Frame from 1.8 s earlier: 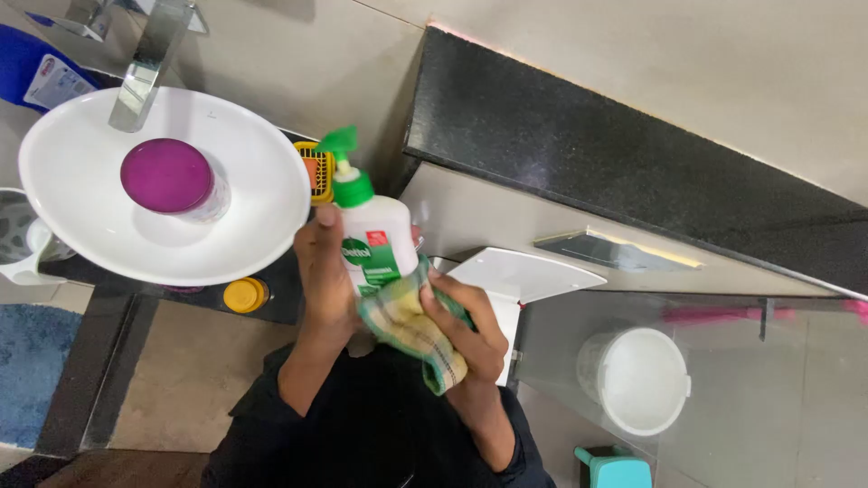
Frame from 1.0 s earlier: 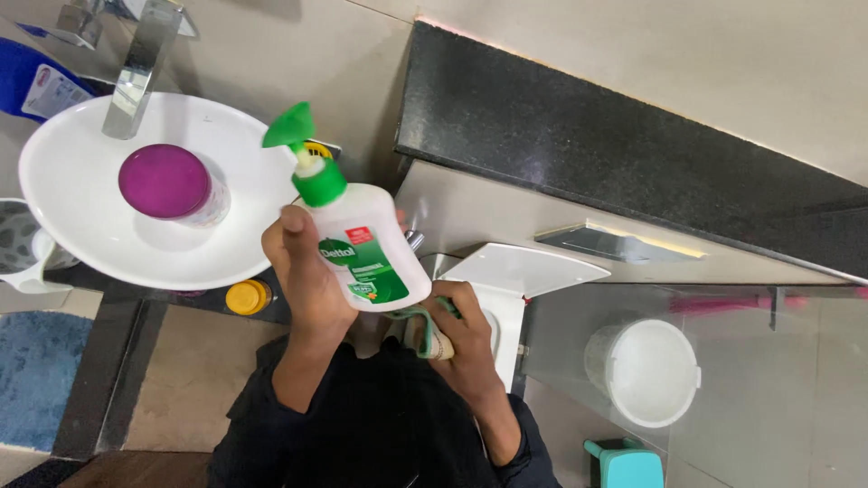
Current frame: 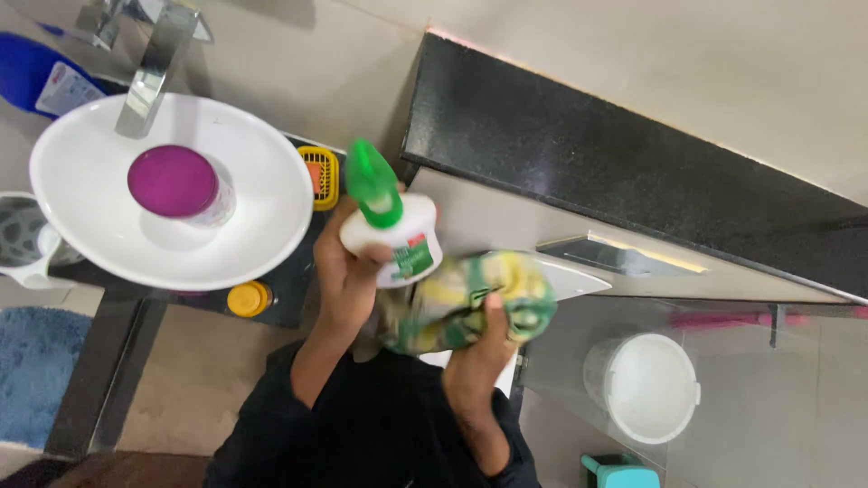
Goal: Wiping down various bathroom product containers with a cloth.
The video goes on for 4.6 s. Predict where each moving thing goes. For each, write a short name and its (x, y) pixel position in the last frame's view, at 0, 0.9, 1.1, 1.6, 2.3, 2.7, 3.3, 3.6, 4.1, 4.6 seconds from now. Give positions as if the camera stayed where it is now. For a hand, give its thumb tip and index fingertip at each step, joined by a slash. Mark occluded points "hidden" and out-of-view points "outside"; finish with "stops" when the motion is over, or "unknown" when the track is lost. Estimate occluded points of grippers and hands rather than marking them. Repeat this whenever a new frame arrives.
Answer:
white Dettol bottle with green pump: (392, 236) (429, 280) (422, 270) (406, 265) (407, 247) (398, 231) (379, 217) (367, 223) (396, 258) (497, 298)
green and yellow checked cloth: (464, 301) (486, 292) (463, 333) (445, 322) (413, 320) (437, 299) (393, 298) (410, 315) (424, 324) (485, 308)
left hand: (388, 249)/(383, 196) (453, 317)/(416, 239) (452, 294)/(409, 232) (445, 285)/(398, 231) (431, 252)/(393, 224) (446, 253)/(398, 192) (391, 228)/(370, 184) (388, 244)/(345, 179) (427, 273)/(371, 218) (474, 334)/(512, 229)
right hand: (488, 301)/(497, 286) (415, 322)/(464, 298) (420, 294)/(456, 287) (436, 284)/(440, 268) (429, 294)/(430, 283) (460, 320)/(440, 260) (405, 281)/(404, 255) (431, 290)/(428, 285) (463, 276)/(455, 267) (537, 348)/(484, 261)

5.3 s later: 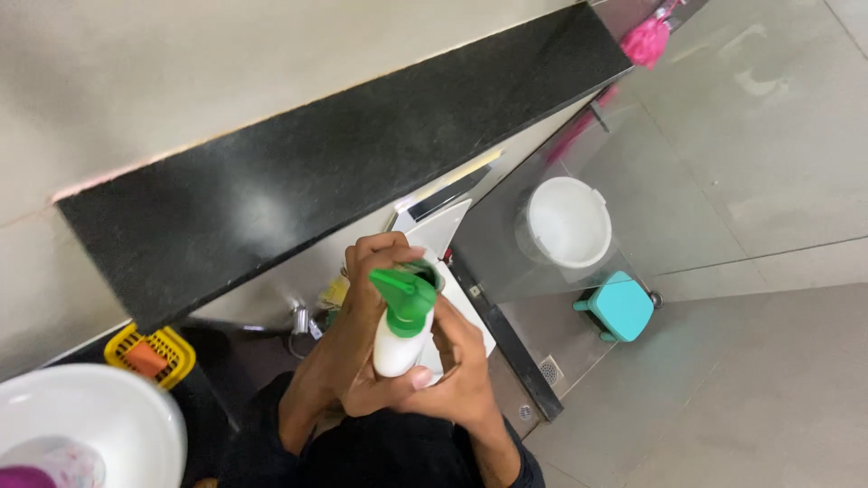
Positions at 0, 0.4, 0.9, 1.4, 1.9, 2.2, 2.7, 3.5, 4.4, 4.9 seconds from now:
white Dettol bottle with green pump: (401, 333) (635, 117) (630, 6) outside outside outside hidden hidden hidden hidden
green and yellow checked cloth: (427, 277) (477, 145) (541, 102) (555, 88) (529, 100) (484, 249) (352, 397) (262, 426) (204, 465) (215, 479)
small yellow jar: (205, 484) (205, 484) (205, 484) (205, 484) (205, 484) (205, 484) (205, 484) (207, 474) outside outside
left hand: (423, 372)/(412, 251) (491, 188)/(434, 119) (569, 118)/(548, 58) (589, 108)/(566, 46) (525, 92)/(541, 48) (470, 232)/(480, 198) (347, 422)/(339, 384) (245, 450)/(192, 472) (230, 467)/(188, 444) (253, 451)/(181, 443)
right hand: (390, 381)/(406, 295) (553, 169)/(613, 122) (578, 43)/(634, 21) (567, 9)/outside (593, 107)/(563, 90) (510, 281)/(488, 266) (351, 415)/(359, 378) (253, 403)/(262, 389) outside/(172, 455) outside

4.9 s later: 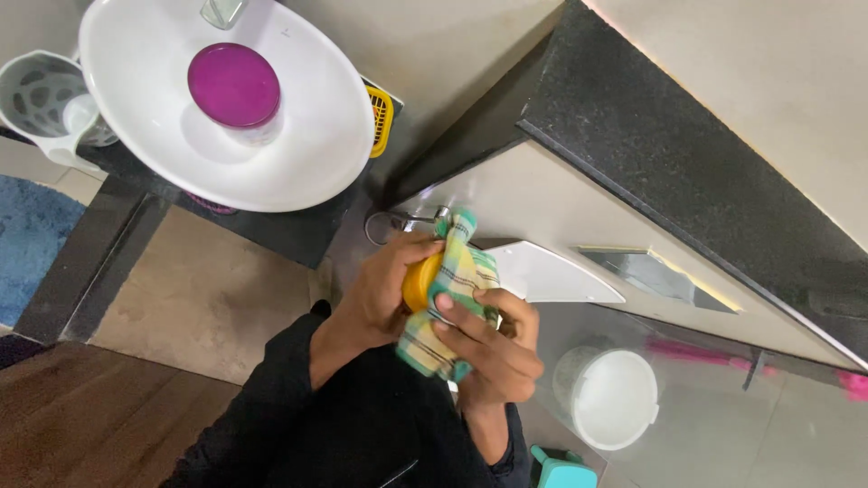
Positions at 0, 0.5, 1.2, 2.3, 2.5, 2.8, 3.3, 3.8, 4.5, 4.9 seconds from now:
green and yellow checked cloth: (448, 298) (459, 305) (469, 331) (482, 290) (472, 291) (504, 313) (501, 291) (475, 286) (509, 294) (490, 263)
small yellow jar: (422, 282) (432, 294) (436, 300) (453, 320) (448, 320) (465, 312) (476, 299) (457, 280) (478, 305) (475, 266)
left hand: (449, 302)/(435, 244) (461, 323)/(457, 257) (459, 315)/(441, 243) (486, 351)/(478, 293) (479, 347)/(479, 284) (469, 355)/(479, 278) (470, 346)/(470, 222) (435, 312)/(448, 218) (422, 290)/(469, 233) (421, 238)/(467, 198)
right hand: (434, 332)/(439, 308) (476, 327)/(488, 308) (464, 326)/(466, 340) (430, 369)/(465, 334) (419, 402)/(450, 365) (582, 306)/(554, 303) (419, 350)/(477, 267) (423, 323)/(481, 299) (496, 304)/(480, 274) (466, 347)/(506, 269)

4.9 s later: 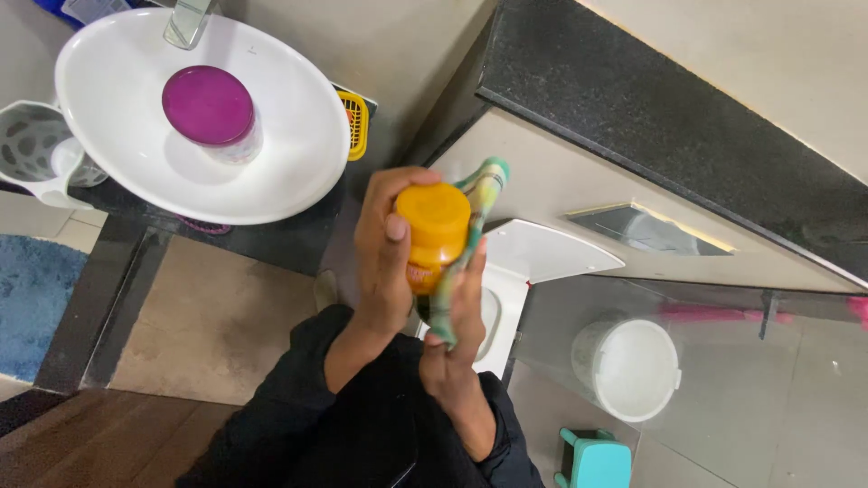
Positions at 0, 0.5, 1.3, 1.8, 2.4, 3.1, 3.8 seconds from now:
green and yellow checked cloth: (464, 244) (487, 279) (477, 289) (457, 297) (464, 259) (435, 240) (495, 288)
small yellow jar: (430, 236) (448, 248) (442, 240) (426, 214) (431, 226) (422, 207) (448, 251)
left hand: (385, 222)/(430, 183) (379, 254)/(451, 189) (395, 219)/(440, 188) (399, 181)/(425, 162) (419, 197)/(434, 173) (386, 204)/(422, 177) (407, 249)/(452, 203)
right hand: (450, 327)/(481, 249) (457, 301)/(487, 230) (427, 287)/(464, 257) (479, 273)/(479, 276) (453, 286)/(457, 247) (405, 297)/(406, 253) (489, 294)/(492, 241)

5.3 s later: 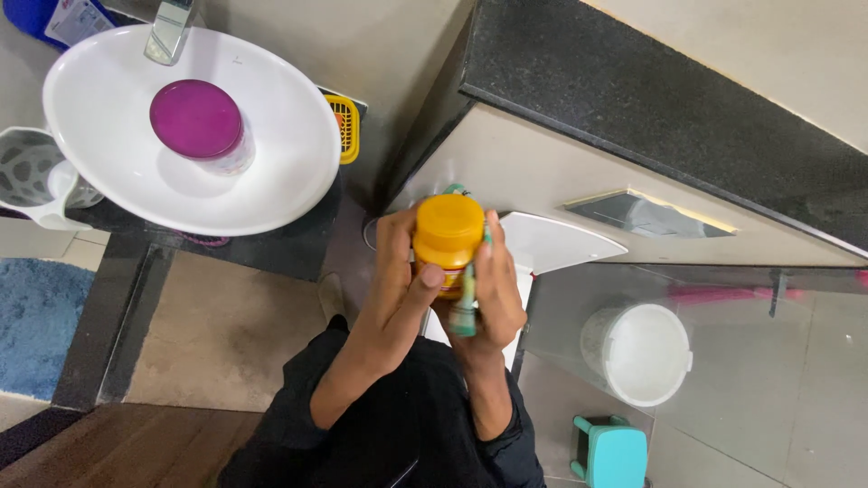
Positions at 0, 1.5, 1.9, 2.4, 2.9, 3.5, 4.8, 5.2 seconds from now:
green and yellow checked cloth: (467, 296) (445, 285) (447, 272) (461, 267) (445, 287) (483, 296) (418, 313) (420, 294)
small yellow jar: (448, 243) (403, 243) (403, 244) (401, 240) (409, 251) (415, 284) (387, 313) (379, 271)
left hand: (429, 267)/(425, 206) (389, 243)/(396, 201) (375, 233)/(405, 211) (373, 234)/(396, 205) (387, 266)/(403, 223) (416, 307)/(420, 245) (367, 339)/(415, 284) (357, 261)/(384, 249)
right hand: (422, 266)/(488, 233) (426, 272)/(444, 239) (415, 269)/(423, 258) (448, 248)/(443, 234) (423, 279)/(431, 264) (513, 286)/(507, 278) (376, 318)/(373, 277) (427, 276)/(429, 218)

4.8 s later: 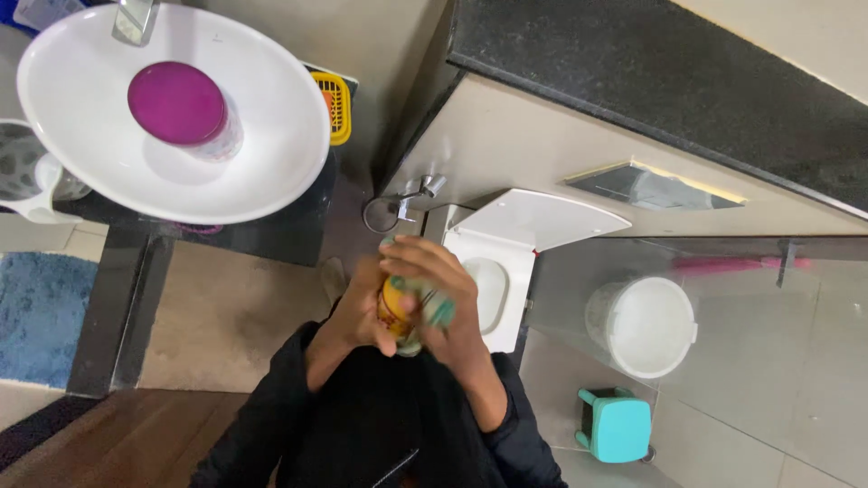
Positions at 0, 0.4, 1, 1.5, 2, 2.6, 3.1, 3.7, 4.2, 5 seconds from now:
green and yellow checked cloth: (427, 305) (429, 285) (414, 307) (479, 281) (401, 292) (439, 284) (460, 271) (467, 248) (432, 309) (446, 315)
small yellow jar: (396, 304) (386, 261) (393, 251) (407, 258) (386, 230) (408, 239) (422, 250) (440, 279) (370, 241) (422, 270)
left hand: (376, 332)/(423, 274) (363, 252)/(391, 238) (366, 245)/(400, 234) (378, 239)/(407, 234) (373, 222)/(390, 218) (413, 240)/(403, 217) (426, 259)/(415, 223) (459, 308)/(441, 231) (372, 257)/(358, 206) (453, 318)/(431, 238)
right hand: (384, 310)/(380, 268) (437, 266)/(437, 206) (399, 305)/(399, 272) (476, 255)/(478, 262) (395, 317)/(388, 262) (414, 283)/(431, 244) (449, 262)/(439, 222) (507, 254)/(434, 223) (525, 301)/(465, 274) (453, 286)/(448, 265)

